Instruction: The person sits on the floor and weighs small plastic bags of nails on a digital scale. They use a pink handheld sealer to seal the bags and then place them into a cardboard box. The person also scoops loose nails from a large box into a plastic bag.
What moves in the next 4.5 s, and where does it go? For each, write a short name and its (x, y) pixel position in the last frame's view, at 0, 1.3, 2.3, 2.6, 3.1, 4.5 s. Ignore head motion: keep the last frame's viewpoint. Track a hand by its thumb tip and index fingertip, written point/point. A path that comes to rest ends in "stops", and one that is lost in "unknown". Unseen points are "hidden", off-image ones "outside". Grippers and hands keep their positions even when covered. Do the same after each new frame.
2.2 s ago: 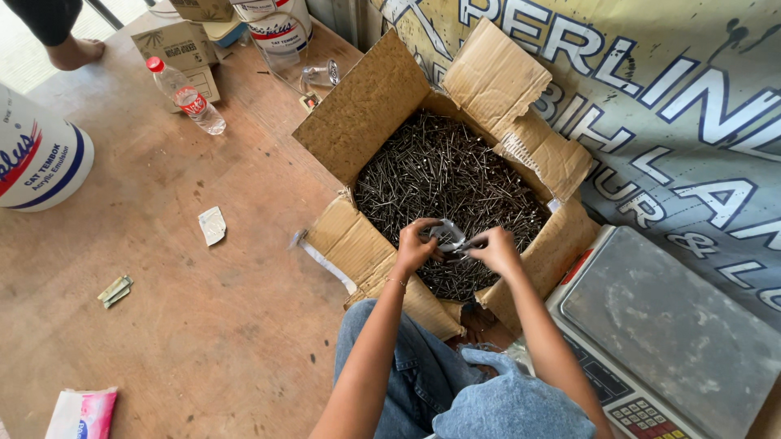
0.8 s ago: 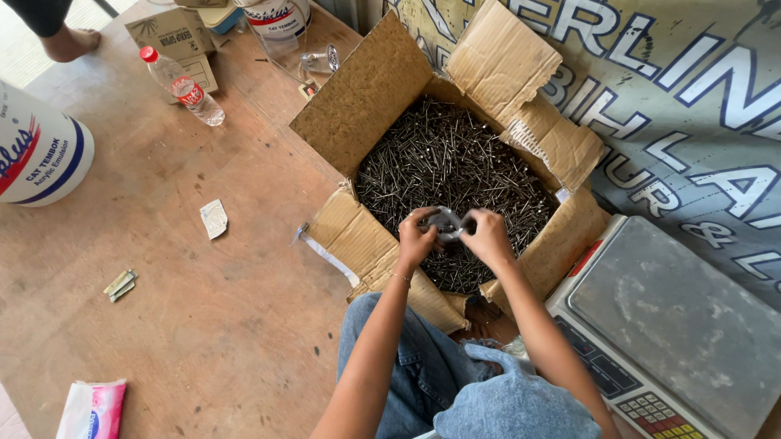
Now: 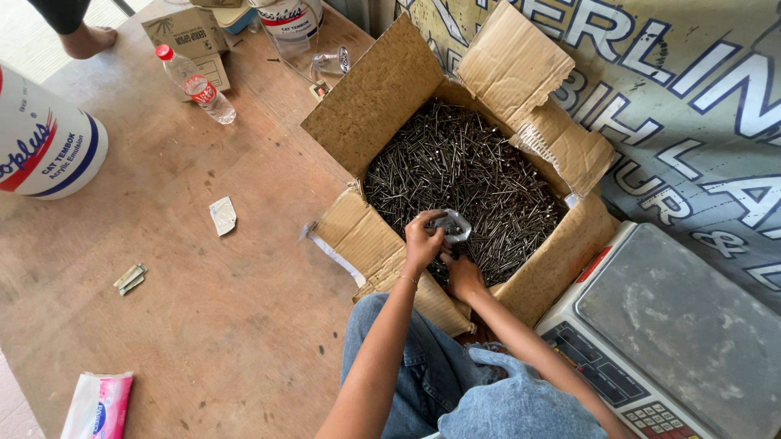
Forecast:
right hand: (446, 284)/(443, 257) (461, 223)/(466, 211) (462, 230)/(455, 222) (464, 234)/(465, 227) (450, 275)/(453, 272) (436, 256)/(454, 262)

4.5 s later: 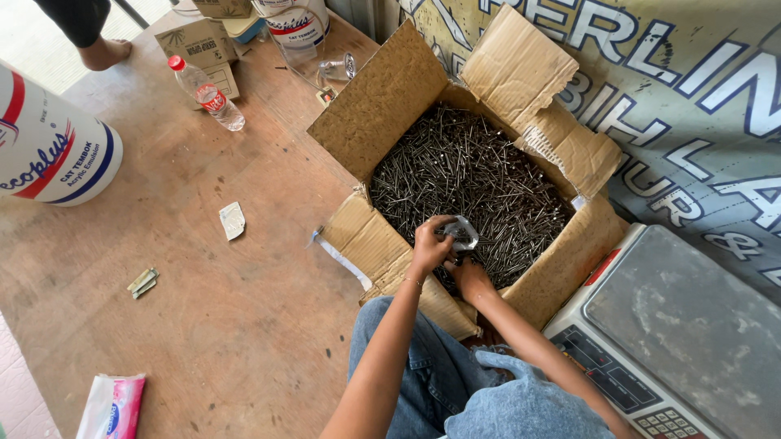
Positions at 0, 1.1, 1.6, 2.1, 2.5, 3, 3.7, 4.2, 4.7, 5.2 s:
handful of nails: hidden (485, 238) (465, 230) hidden hidden hidden hidden hidden hidden hidden
handful of nails: hidden hidden hidden hidden hidden hidden (489, 259) (493, 235) (483, 229) (464, 227)
left hand: (451, 239)/(459, 221) (450, 238)/(460, 221) (451, 237)/(460, 220) (448, 235)/(454, 220) (475, 251)/(454, 219) (461, 238)/(458, 227) stops
right hand: (442, 258)/(461, 265) (486, 246)/(480, 240) (472, 240)/(461, 233) (477, 268)/(481, 255) (471, 279)/(476, 252) (479, 267)/(491, 258) (493, 274)/(488, 264) (491, 242)/(496, 230) (481, 239)/(483, 228) (462, 236)/(460, 222)

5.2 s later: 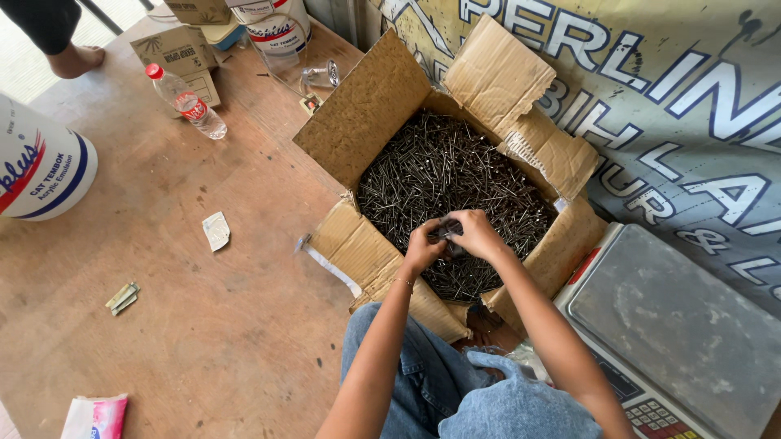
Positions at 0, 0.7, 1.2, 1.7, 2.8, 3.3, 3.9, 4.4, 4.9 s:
left hand: (447, 241)/(445, 223) (444, 240)/(452, 222) (443, 238)/(450, 221) (443, 241)/(451, 223) (436, 235)/(440, 220) (431, 231)/(435, 216) (435, 239)/(443, 223) stops
right hand: (450, 237)/(447, 224) (462, 241)/(467, 236) (467, 229)/(466, 221) (467, 247)/(467, 246) (461, 230)/(458, 239) (437, 289)/(428, 252) (429, 282)/(436, 257) (442, 280)/(438, 263) (448, 269)/(447, 260)

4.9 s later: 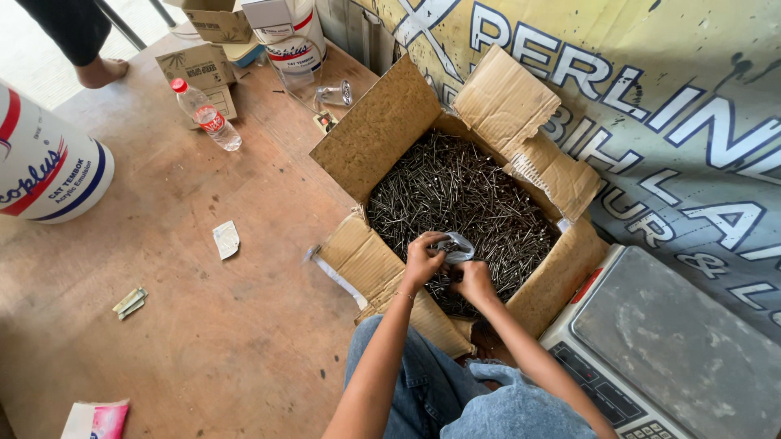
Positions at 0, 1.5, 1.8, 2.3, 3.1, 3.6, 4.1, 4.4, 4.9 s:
handful of nails: (455, 274) (456, 241) hidden hidden hidden hidden hidden hidden hidden
handful of nails: hidden hidden hidden hidden hidden hidden (479, 262) (463, 240) (460, 239)
right hand: (452, 284)/(452, 274) (467, 252)/(458, 249) (465, 250)/(461, 246) (446, 292)/(447, 279) (430, 278)/(442, 275) (432, 288)/(433, 281) (473, 275)/(471, 262) (464, 244)/(463, 234) (468, 246)/(459, 240)

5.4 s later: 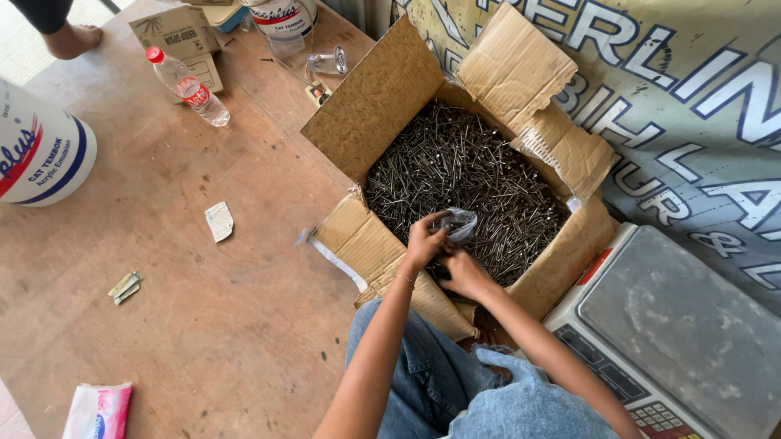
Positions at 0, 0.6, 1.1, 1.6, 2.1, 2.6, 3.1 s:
handful of nails: hidden hidden hidden hidden (484, 245) (465, 226) (457, 221)
right hand: (442, 283)/(438, 265) (432, 267)/(427, 257) (422, 262)/(423, 257) (438, 277)/(432, 271) (482, 257)/(479, 245) (462, 234)/(459, 224) (472, 224)/(463, 224)

